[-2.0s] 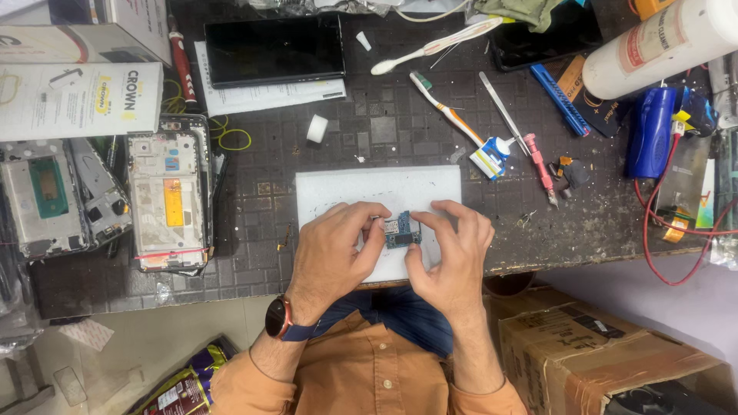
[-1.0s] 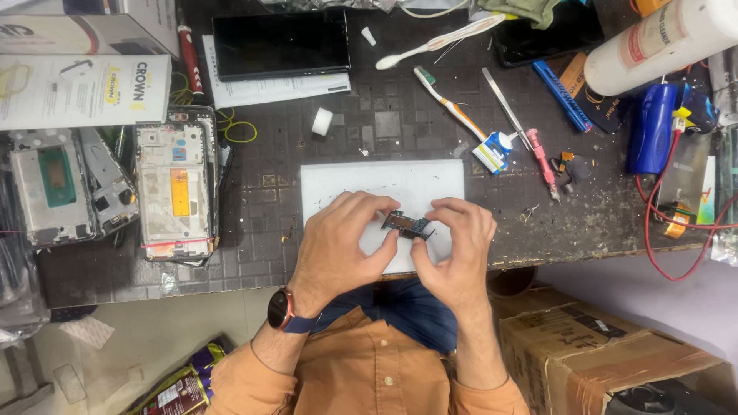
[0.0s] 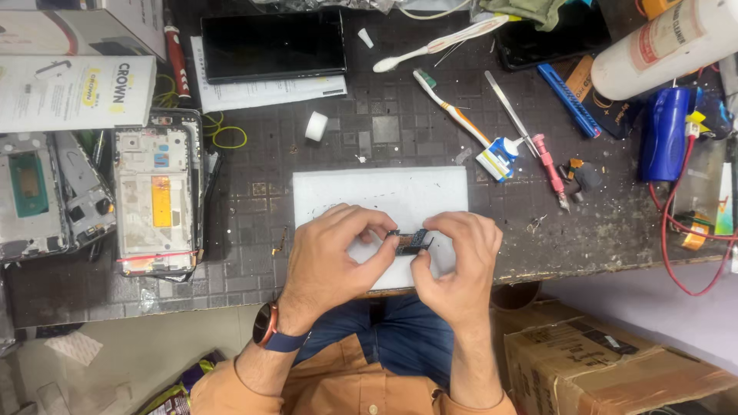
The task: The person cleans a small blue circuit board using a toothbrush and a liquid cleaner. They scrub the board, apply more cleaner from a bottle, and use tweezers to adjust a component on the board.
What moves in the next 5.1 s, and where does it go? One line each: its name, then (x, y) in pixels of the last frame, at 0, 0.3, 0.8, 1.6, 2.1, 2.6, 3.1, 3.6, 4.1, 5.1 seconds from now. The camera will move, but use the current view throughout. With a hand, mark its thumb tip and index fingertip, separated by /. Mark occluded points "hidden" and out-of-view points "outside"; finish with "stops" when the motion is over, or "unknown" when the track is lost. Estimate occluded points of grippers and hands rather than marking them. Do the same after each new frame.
orange and white toothbrush with green bristles: (458, 115) (458, 115) (458, 115) (458, 113) (536, 193) (449, 286) (443, 283) (445, 272) stops
left hand: (393, 241)/(389, 228) (389, 237)/(387, 230) (387, 239)/(385, 235) (392, 237)/(388, 233) (397, 234)/(382, 233) (401, 249)/(399, 234) (401, 251)/(402, 243) stops
right hand: (424, 254)/(429, 226) (427, 256)/(430, 230) (479, 187)/(484, 174) (466, 120)/(473, 113) (530, 204)/(552, 198) (448, 318)/(433, 269) (447, 310)/(432, 259) (452, 301)/(436, 255) (448, 295)/(440, 258) (451, 293)/(436, 255)

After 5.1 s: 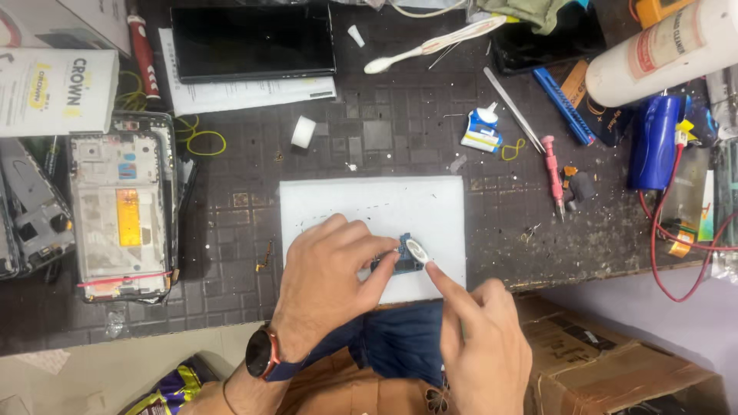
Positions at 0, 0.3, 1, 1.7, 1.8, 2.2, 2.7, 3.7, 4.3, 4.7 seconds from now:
orange and white toothbrush with green bristles: (442, 280) (442, 280) (439, 265) (428, 294) (427, 294) (424, 299) (425, 295) (424, 298) (423, 311) (422, 315)
right hand: (447, 300)/(431, 261) (448, 298)/(429, 258) (448, 293)/(432, 253) (427, 316)/(423, 272) (428, 315)/(422, 269) (422, 311)/(418, 265) (421, 313)/(423, 266) (416, 314)/(421, 266) (418, 322)/(420, 273) (419, 331)/(419, 275)

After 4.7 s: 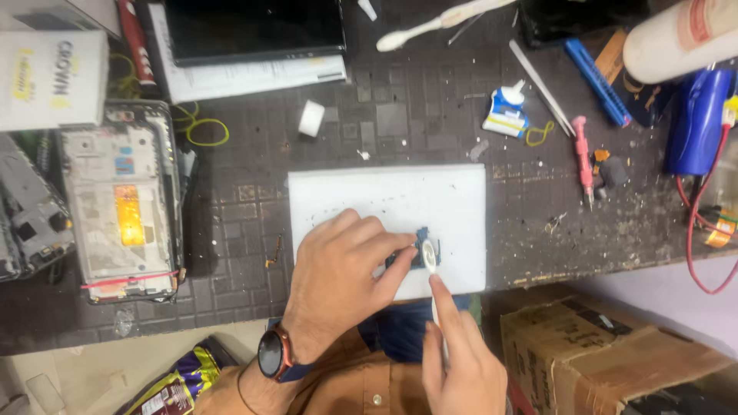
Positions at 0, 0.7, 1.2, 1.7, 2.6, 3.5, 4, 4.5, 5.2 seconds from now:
orange and white toothbrush with green bristles: (436, 310) (433, 308) (440, 307) (438, 314) (450, 297) (440, 300) stops
right hand: (432, 325)/(434, 269) (428, 322)/(434, 269) (434, 319)/(438, 270) (433, 331)/(440, 276) (447, 311)/(461, 263) (435, 315)/(447, 272) stops

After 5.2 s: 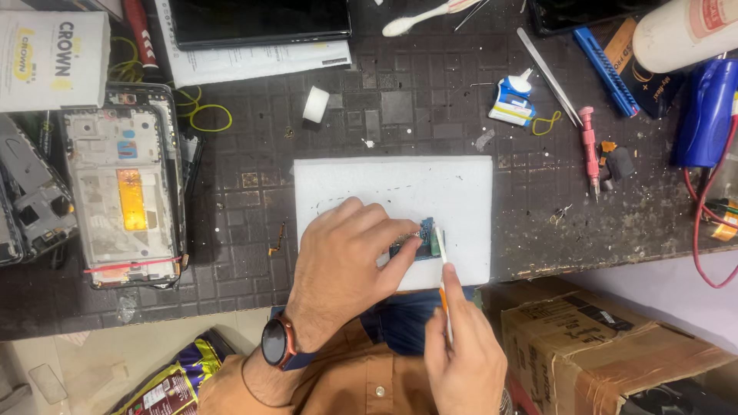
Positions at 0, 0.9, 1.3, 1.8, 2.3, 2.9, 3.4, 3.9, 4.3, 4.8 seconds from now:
small blue circuit board: (419, 243) (414, 244) (413, 243) (416, 245) (417, 245) (419, 246) (416, 246) (423, 248) (420, 253) (442, 252)
orange and white toothbrush with green bristles: (444, 297) (442, 301) (444, 305) (447, 302) (444, 301) (443, 284) (503, 293) outside hidden hidden
white bottle of PCB cleaner: (695, 25) (695, 25) (695, 25) (695, 25) (695, 25) (695, 25) (695, 25) (695, 25) outside (619, 112)
left hand: (415, 242)/(410, 231) (408, 242)/(410, 229) (372, 230)/(405, 210) (393, 241)/(411, 217) (411, 247)/(410, 232) (413, 247)/(410, 234) (409, 247)/(408, 234) (414, 246)/(410, 232) (409, 248)/(408, 237) (406, 249)/(398, 217)
right hand: (440, 312)/(453, 265) (438, 322)/(445, 272) (442, 323)/(455, 282) (441, 319)/(451, 277) (440, 312)/(447, 263) (442, 305)/(447, 257) (491, 301)/(514, 269) outside outside unknown

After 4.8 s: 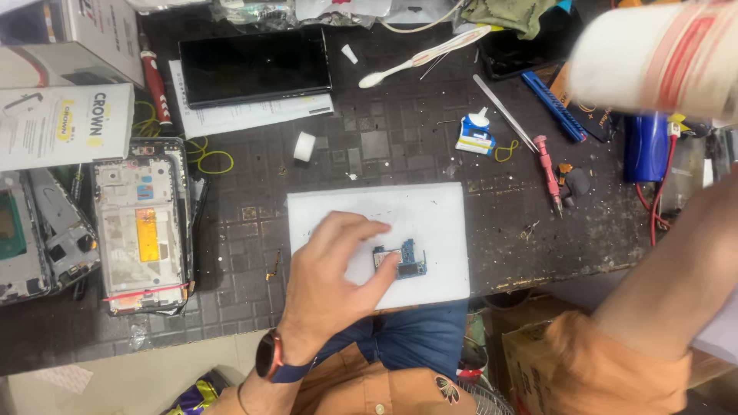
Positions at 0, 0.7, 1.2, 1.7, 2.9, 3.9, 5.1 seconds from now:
orange and white toothbrush with green bristles: hidden (446, 296) (411, 332) (406, 339) (403, 341) (402, 340) (439, 344)
white bottle of PCB cleaner: (552, 128) (275, 364) (276, 304) (293, 282) (284, 271) (273, 269) (426, 110)
left hand: (388, 263)/(379, 236) (394, 391)/(312, 217) (364, 345)/(328, 248) (373, 328)/(322, 241) (362, 325)/(313, 254) (354, 322)/(313, 254) (362, 71)/(444, 83)

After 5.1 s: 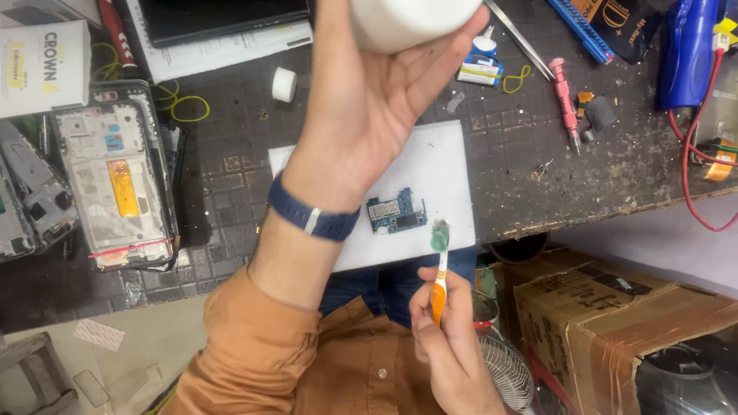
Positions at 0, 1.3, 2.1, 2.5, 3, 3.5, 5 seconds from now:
orange and white toothbrush with green bristles: (438, 296) (454, 277) (429, 244) (426, 243) (427, 252) (429, 258) (424, 238)
white bottle of PCB cleaner: (413, 17) (356, 28) stops
left hand: outside (361, 178)/(359, 158) (393, 228)/(386, 195) (394, 228)/(386, 198) stops
right hand: (422, 320)/(424, 277) (448, 297)/(459, 245) (440, 282)/(427, 223) (441, 289)/(425, 223) (440, 296)/(427, 225) (440, 300)/(432, 226) (433, 290)/(429, 221)

